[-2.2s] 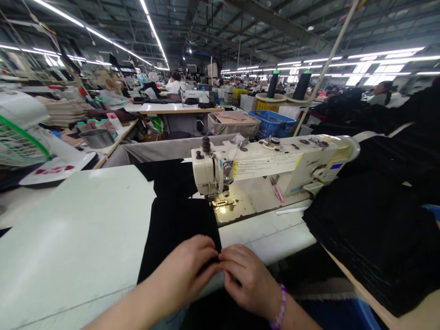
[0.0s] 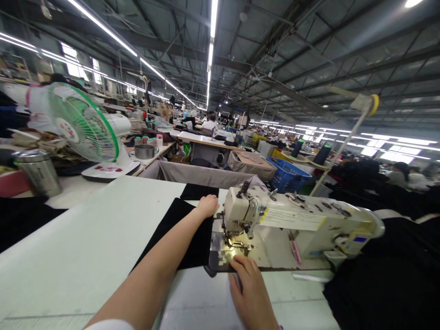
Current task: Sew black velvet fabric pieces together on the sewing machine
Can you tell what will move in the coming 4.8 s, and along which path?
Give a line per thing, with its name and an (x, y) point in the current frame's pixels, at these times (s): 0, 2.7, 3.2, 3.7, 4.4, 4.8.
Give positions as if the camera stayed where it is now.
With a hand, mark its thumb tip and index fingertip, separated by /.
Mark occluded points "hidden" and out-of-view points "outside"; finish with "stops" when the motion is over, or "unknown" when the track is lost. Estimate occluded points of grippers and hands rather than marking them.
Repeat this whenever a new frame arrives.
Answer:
black velvet fabric piece: hidden (260, 324) outside (197, 300) (199, 305) (196, 312)
left hand: (221, 206)/(221, 199) (231, 235)/(226, 232) unknown
right hand: (236, 275)/(228, 264) (304, 256)/(298, 264) unknown

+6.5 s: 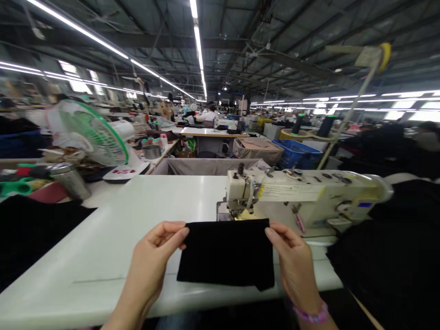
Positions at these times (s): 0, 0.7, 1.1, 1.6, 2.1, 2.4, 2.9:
black velvet fabric piece: (225, 254) (219, 251) (202, 265) (212, 259) (215, 255) (215, 237) (212, 213)
left hand: (189, 230)/(183, 231) (179, 226)/(164, 233) (223, 216)/(220, 215) (229, 219)/(229, 218) (232, 229)/(233, 226) (231, 276)/(245, 274) (233, 237)/(238, 239)
right hand: (268, 231)/(269, 227) (264, 235)/(268, 229) (238, 304)/(234, 301) (250, 288)/(241, 289) (254, 294)/(238, 281) (252, 279)/(236, 264) (241, 238)/(234, 236)

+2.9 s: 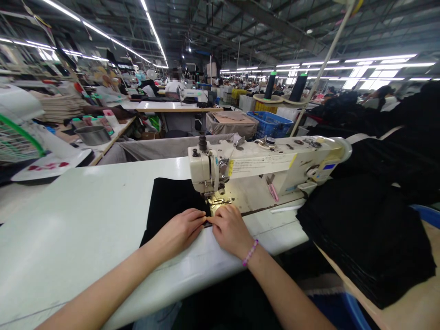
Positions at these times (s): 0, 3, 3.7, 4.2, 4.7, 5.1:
black velvet fabric piece: (173, 205) (162, 191) stops
black velvet fabric piece: hidden (195, 287) (189, 264) (188, 270) (186, 271) (177, 271)
right hand: (215, 223)/(207, 222) (234, 253)/(234, 261) (222, 218)/(222, 218) (233, 219)/(235, 213) (235, 221)/(238, 215) (233, 221)/(235, 217)

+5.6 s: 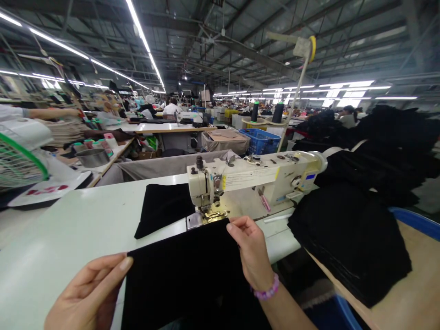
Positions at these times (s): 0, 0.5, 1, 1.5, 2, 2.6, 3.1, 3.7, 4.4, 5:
black velvet fabric piece: (186, 280) (154, 284) (176, 273) (175, 259) (173, 235) (172, 206) (166, 210) (157, 194) stops
black velvet fabric piece: hidden hidden hidden hidden hidden hidden hidden (315, 226) (217, 260) outside
left hand: (130, 264)/(119, 261) (179, 219)/(174, 218) (198, 221)/(198, 220) unknown
right hand: (228, 225)/(232, 227) (215, 314)/(209, 309) (226, 293)/(218, 299) (224, 290)/(211, 292) (217, 264)/(207, 263) (209, 228)/(206, 229) (306, 216)/(306, 210) (318, 226)/(322, 234) (221, 266)/(223, 236) (284, 274)/(253, 262)

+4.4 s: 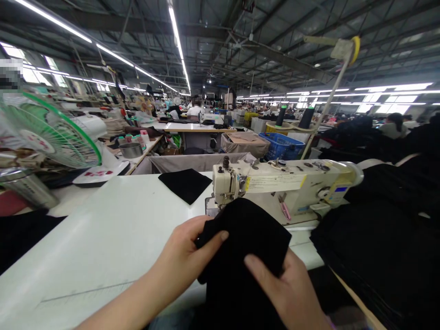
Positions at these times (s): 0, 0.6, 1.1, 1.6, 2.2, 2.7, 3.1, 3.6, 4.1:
black velvet fabric piece: (242, 255) (235, 302) (204, 269) (200, 253) (199, 264) (172, 274) (175, 261) (186, 264) (201, 265)
right hand: (249, 261)/(247, 234) (336, 272)/(297, 257) (237, 242)/(241, 254) (228, 229)/(230, 230) (231, 230)/(222, 224) (226, 276)/(222, 280) (213, 275)/(211, 272) (220, 277)/(220, 268) (240, 227)/(241, 228)

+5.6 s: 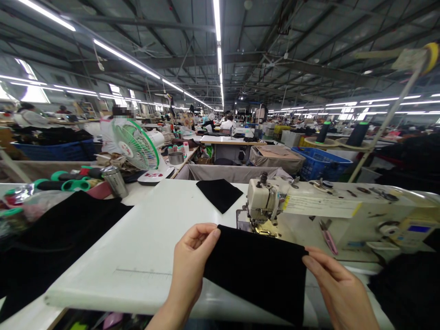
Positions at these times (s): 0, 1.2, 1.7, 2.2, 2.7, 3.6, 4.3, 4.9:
black velvet fabric piece: (256, 270) (247, 260) (241, 277) (241, 263) (244, 248) (238, 212) (222, 204) (231, 207)
left hand: (220, 230)/(216, 233) (212, 207)/(203, 209) (251, 233)/(251, 233) (252, 225)/(251, 222) (263, 278)/(265, 285) (256, 237)/(258, 239) (243, 228)/(244, 215) (307, 321)/(306, 248)
right hand: (305, 259)/(305, 254) (288, 286)/(292, 278) (278, 320)/(266, 314) (279, 306)/(267, 303) (278, 306)/(265, 300) (261, 238)/(259, 239) outside (348, 290)/(346, 291)

